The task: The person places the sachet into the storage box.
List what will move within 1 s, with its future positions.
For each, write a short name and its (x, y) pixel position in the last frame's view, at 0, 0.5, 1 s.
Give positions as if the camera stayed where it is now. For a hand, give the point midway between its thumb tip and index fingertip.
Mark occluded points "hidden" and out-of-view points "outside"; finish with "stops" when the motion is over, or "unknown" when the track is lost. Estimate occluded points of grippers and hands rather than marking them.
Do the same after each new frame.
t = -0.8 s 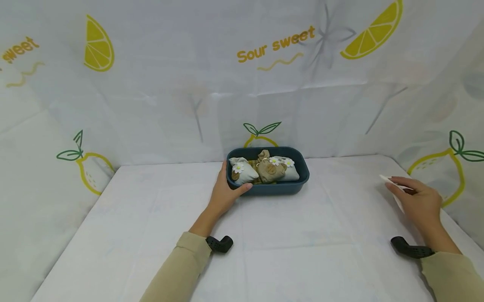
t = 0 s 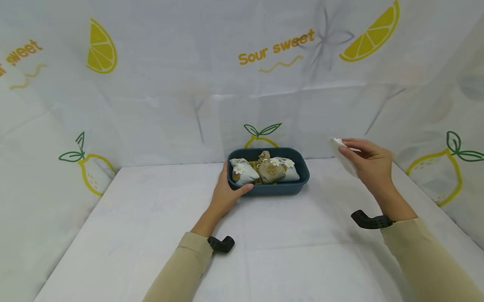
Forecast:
white sachet: (344, 156) (290, 147) (266, 173)
right hand: (349, 146) (298, 151) (274, 179)

